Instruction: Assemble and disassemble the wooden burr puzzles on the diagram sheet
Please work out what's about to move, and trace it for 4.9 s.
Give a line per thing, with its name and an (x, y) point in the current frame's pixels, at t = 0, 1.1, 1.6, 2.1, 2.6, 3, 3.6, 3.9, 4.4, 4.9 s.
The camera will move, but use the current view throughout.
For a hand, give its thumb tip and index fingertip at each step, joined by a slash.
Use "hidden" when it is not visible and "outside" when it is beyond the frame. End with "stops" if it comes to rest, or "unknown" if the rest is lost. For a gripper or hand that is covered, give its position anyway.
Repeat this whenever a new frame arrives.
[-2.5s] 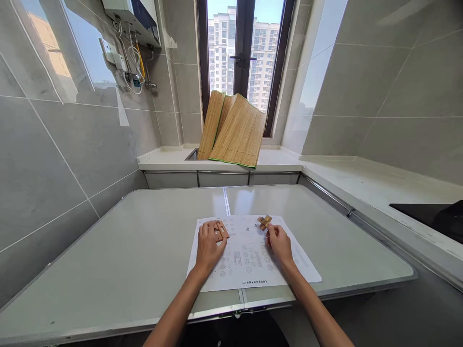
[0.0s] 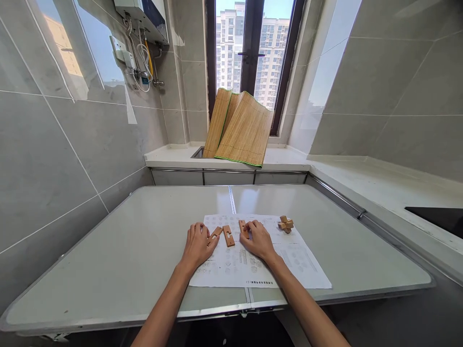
brown notched wooden slat: (216, 233) (228, 230) (226, 231) (230, 234) (230, 237) (223, 226) (222, 225) (222, 223) (222, 226) (226, 233)
brown slotted wooden slat: (243, 228) (236, 222) (234, 226) (230, 231) (228, 230) (223, 222) (221, 221) (222, 222) (222, 222) (222, 226)
brown notched wooden slat: (229, 236) (229, 236) (229, 236) (229, 236) (229, 236) (229, 236) (232, 237) (232, 235) (245, 220) (234, 225)
left hand: (217, 237)/(211, 238) (227, 231)/(228, 240) (227, 231)/(227, 241) (230, 233)/(231, 242) (231, 234)/(229, 247) (223, 227)/(225, 233) (222, 226)/(224, 231) (223, 226)/(225, 230) (223, 227)/(227, 230) (227, 232)/(231, 236)
right hand: (244, 234)/(245, 232) (241, 231)/(234, 220) (239, 236)/(233, 221) (236, 239)/(227, 226) (236, 237)/(228, 226) (236, 236)/(234, 226) (240, 245)/(237, 239) (238, 239)/(235, 232) (250, 219)/(244, 222) (243, 228)/(234, 222)

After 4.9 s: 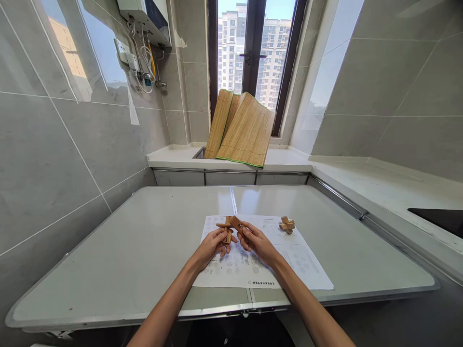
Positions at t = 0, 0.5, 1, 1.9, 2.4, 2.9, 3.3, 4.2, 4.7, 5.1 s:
brown notched wooden slat: (228, 233) (226, 234) (230, 234) (232, 235) (234, 238) (233, 236) (233, 231) (271, 221) stops
brown slotted wooden slat: (224, 226) (224, 224) (229, 227) (228, 229) (230, 231) (230, 232) (236, 226) (270, 220) stops
brown notched wooden slat: (237, 225) (236, 224) (234, 228) (235, 228) (236, 232) (235, 234) (236, 228) (271, 222) stops
left hand: (229, 232)/(233, 236) (226, 229)/(231, 234) (230, 233)/(234, 237) (234, 243)/(230, 248) (235, 246)/(231, 252) (232, 243)/(227, 252) (227, 230)/(226, 245) (229, 233)/(223, 241) stops
right hand: (245, 228)/(235, 222) (245, 228)/(239, 224) (241, 231)/(237, 230) (243, 230)/(238, 230) (240, 235)/(234, 234) (240, 238)/(233, 240) (243, 232)/(243, 239) (270, 216)/(271, 225) (244, 229)/(247, 234) (239, 239)/(239, 243)

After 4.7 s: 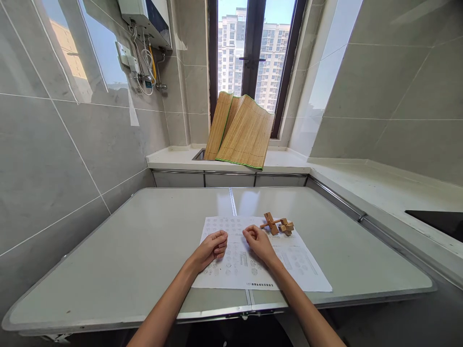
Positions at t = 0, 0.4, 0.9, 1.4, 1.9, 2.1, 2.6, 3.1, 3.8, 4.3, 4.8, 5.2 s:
right hand: (243, 231)/(246, 236) (239, 241)/(239, 245) (239, 241)/(239, 245) (238, 241)/(239, 244) (239, 241)/(239, 244) (239, 241)/(239, 244) (239, 241)/(239, 244) (238, 241)/(239, 244) (239, 239)/(239, 243) (265, 222)/(264, 224) (289, 229)/(291, 226) (298, 227)/(297, 225)

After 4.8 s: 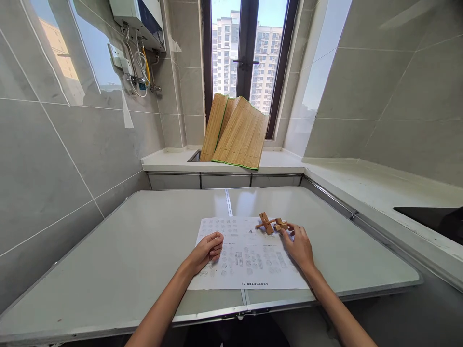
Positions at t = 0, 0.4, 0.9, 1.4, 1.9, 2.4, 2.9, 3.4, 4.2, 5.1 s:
light wooden burr puzzle: (281, 226) (287, 225) (237, 229) (227, 236) (228, 241) (225, 241) (225, 237) (230, 231) (228, 235) (212, 240)
left hand: (224, 237)/(219, 244) (225, 237)/(220, 244) (231, 244)/(225, 229) (231, 244)/(230, 230) (233, 252)/(229, 236) (231, 251)/(227, 235) (227, 251)/(223, 240) (219, 244)/(215, 229) (223, 241)/(223, 242) (216, 242)/(211, 241)
right hand: (284, 229)/(286, 226) (292, 227)/(292, 225) (244, 229)/(242, 226) (237, 234)/(232, 236) (232, 250)/(237, 245) (233, 245)/(230, 238) (235, 238)/(232, 233) (237, 235)/(235, 230) (234, 241)/(231, 236) (239, 238)/(240, 240)

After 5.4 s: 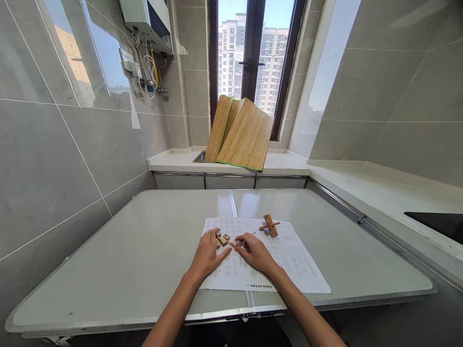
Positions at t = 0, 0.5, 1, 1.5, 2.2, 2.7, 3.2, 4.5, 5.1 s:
light wooden burr puzzle: (224, 240) (224, 245) (224, 246) (215, 237) (215, 232) (215, 232) (213, 230) (210, 229) (210, 229)
brown notched wooden slat: (270, 226) (270, 226) (270, 226) (270, 226) (270, 226) (269, 224) hidden (232, 243) (233, 247)
brown slotted wooden slat: (271, 226) (271, 226) (271, 226) (271, 226) (271, 226) (269, 223) hidden (229, 241) (227, 245)
brown notched wooden slat: (270, 227) (270, 227) (270, 227) (270, 227) (270, 227) (270, 225) hidden (235, 238) (236, 238)
left hand: (228, 249)/(222, 231) (233, 253)/(226, 236) (230, 250)/(229, 236) (220, 240)/(210, 228) (225, 247)/(224, 250) (231, 253)/(230, 255) (231, 254)/(233, 240) (237, 256)/(231, 230) (239, 259)/(232, 232)
right hand: (237, 247)/(236, 243) (234, 251)/(232, 246) (236, 250)/(231, 244) (238, 249)/(234, 245) (247, 233)/(245, 231) (260, 227)/(266, 219) unknown

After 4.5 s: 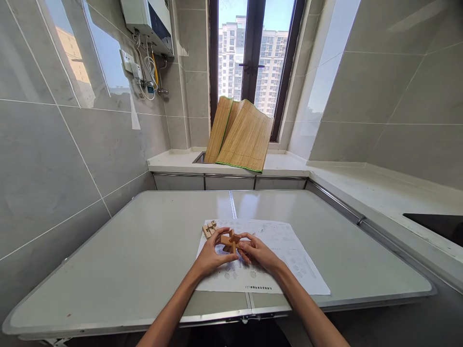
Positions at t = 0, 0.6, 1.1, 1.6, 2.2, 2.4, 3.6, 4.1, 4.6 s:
brown notched wooden slat: (232, 244) (233, 248) (233, 252) (235, 254) (234, 251) (232, 243) (231, 246) (227, 241) (231, 243)
brown slotted wooden slat: (229, 242) (227, 246) (227, 248) (229, 242) (232, 246) (231, 239) (233, 239) (235, 242) (243, 240)
brown notched wooden slat: (235, 239) (236, 239) (235, 243) (238, 240) (250, 227) (242, 223) (235, 233) (237, 239) (244, 238)
left hand: (237, 257)/(231, 230) (239, 260)/(232, 232) (239, 263)/(233, 236) (239, 265)/(233, 236) (239, 264)/(234, 236) (237, 253)/(230, 232) (228, 237)/(231, 233) (233, 243)/(229, 235) (236, 244)/(242, 237)
right hand: (241, 243)/(237, 241) (240, 241)/(238, 244) (239, 243)/(236, 243) (243, 239)/(238, 238) (254, 228)/(250, 228) (252, 228)/(251, 227) (233, 255)/(230, 233) (233, 251)/(232, 232) (239, 245)/(237, 234)

